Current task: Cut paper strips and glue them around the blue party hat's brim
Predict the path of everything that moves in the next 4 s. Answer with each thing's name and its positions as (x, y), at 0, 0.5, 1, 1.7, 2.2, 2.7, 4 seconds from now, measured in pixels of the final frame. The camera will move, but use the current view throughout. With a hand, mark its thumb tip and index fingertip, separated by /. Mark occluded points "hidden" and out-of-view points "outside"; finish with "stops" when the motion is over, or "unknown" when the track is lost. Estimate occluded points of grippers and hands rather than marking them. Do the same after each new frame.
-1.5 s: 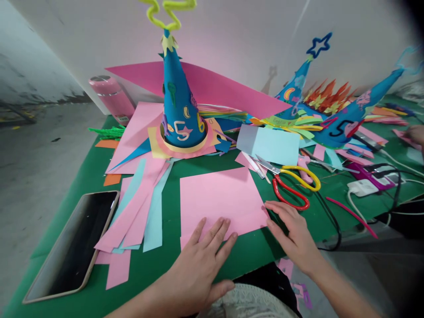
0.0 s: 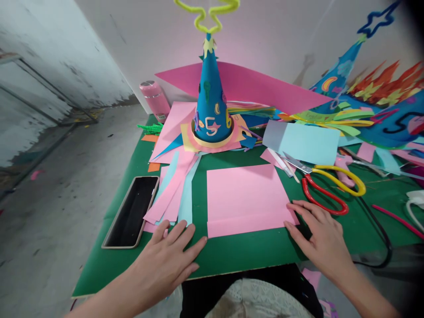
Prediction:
red and yellow scissors: (317, 178) (317, 178) (317, 178) (311, 175) (363, 183) (357, 229) (340, 234)
left hand: (200, 260)/(205, 242) (268, 238)/(282, 227) (272, 240)/(296, 224) (267, 226)/(266, 214) (266, 227)/(259, 216) (262, 215)/(258, 217) (286, 244)/(294, 220)
right hand: (289, 223)/(289, 208) (305, 226)/(300, 206) (331, 210)/(327, 226) (328, 182)/(323, 170) (379, 183)/(362, 173) (368, 253)/(353, 216) (351, 243)/(330, 216)

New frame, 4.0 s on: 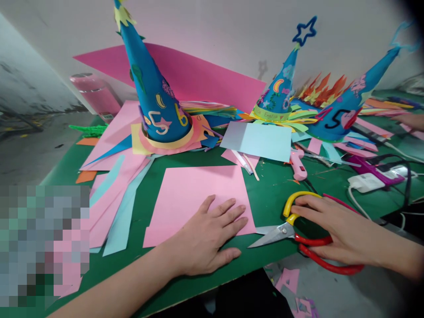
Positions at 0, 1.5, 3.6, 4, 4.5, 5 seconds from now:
pink paper sheet: (202, 203) hidden (199, 210) (194, 210) stops
red and yellow scissors: (297, 231) (298, 232) (277, 236) (275, 235) (260, 237) (262, 238)
right hand: (309, 240)/(288, 213) (311, 242)/(288, 214) (289, 241)/(268, 215) (288, 243)/(266, 217) (278, 246)/(254, 220) (275, 245)/(256, 218)

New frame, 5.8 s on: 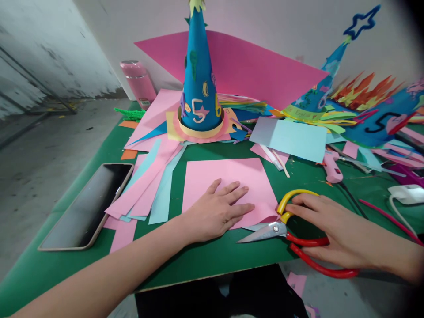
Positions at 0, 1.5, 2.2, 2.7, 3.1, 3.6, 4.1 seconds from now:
pink paper sheet: (229, 193) (232, 195) (231, 195) (233, 197) (234, 197) (231, 194) (242, 195)
red and yellow scissors: (290, 231) (275, 234) (266, 234) (254, 235) (246, 236) (286, 222) (283, 181)
left hand: (243, 216)/(254, 208) (230, 217)/(239, 202) (234, 218)/(241, 200) (236, 219)/(241, 201) (231, 218)/(238, 204) (228, 213)/(231, 205) (242, 230)/(240, 210)
right hand: (299, 242)/(280, 214) (288, 242)/(272, 221) (277, 247)/(264, 221) (265, 248)/(252, 226) (257, 249)/(240, 223) (290, 238)/(275, 210) (282, 190)/(285, 169)

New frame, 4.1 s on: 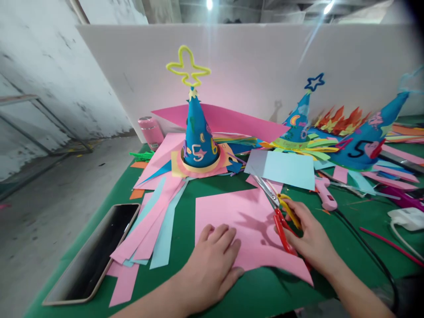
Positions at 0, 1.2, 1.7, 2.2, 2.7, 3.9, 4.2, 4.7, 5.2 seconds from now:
pink paper sheet: (242, 230) (240, 230) (237, 232) (233, 232) (234, 232) stops
red and yellow scissors: (280, 212) (289, 207) (297, 196) stops
left hand: (243, 270)/(241, 247) (234, 268)/(235, 228) (235, 279)/(237, 239) (233, 285)/(235, 243) (220, 266)/(229, 270) outside/(246, 261) outside/(245, 262) outside/(244, 265) outside/(245, 263)
right hand: (279, 222)/(279, 200) (288, 219)/(292, 199) (298, 204)/(306, 186) (265, 254)/(253, 239) (279, 259)/(264, 256) (261, 240)/(265, 247) (261, 239)/(266, 246) (265, 239)/(266, 240) (281, 276)/(261, 264)

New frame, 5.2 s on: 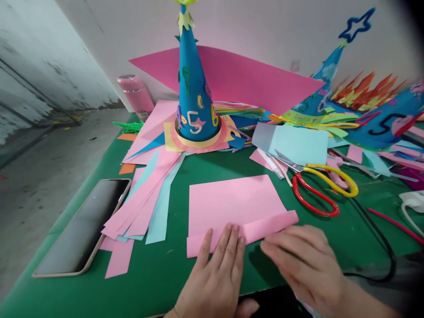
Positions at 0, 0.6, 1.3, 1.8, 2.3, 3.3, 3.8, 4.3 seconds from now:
pink paper sheet: (236, 213) (237, 212) (233, 206) (233, 208) (233, 207) (229, 207) stops
left hand: (260, 302)/(244, 240) (260, 303)/(244, 240) (253, 300)/(241, 236) (205, 295)/(204, 237) (232, 300)/(221, 241) (245, 298)/(230, 238) (241, 296)/(230, 237) (239, 280)/(236, 240)
right hand: (283, 255)/(264, 245) (268, 260)/(245, 244) (255, 259)/(238, 237) (255, 260)/(239, 238) (254, 259)/(239, 238) (278, 269)/(271, 230) (306, 252)/(298, 220) (263, 235)/(249, 225)

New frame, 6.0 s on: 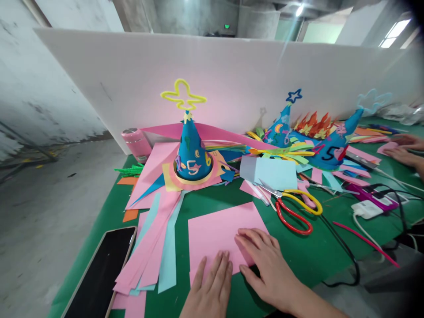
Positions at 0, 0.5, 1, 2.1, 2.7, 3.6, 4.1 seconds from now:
red and yellow scissors: (286, 201) (286, 201) (286, 201) (289, 200) (327, 202) (320, 246) (315, 253)
right hand: (246, 264)/(235, 239) (271, 252)/(262, 232) (279, 247)/(267, 232) (293, 210)/(292, 194) (331, 221)/(329, 199) (333, 259)/(311, 231) (325, 259)/(306, 236)

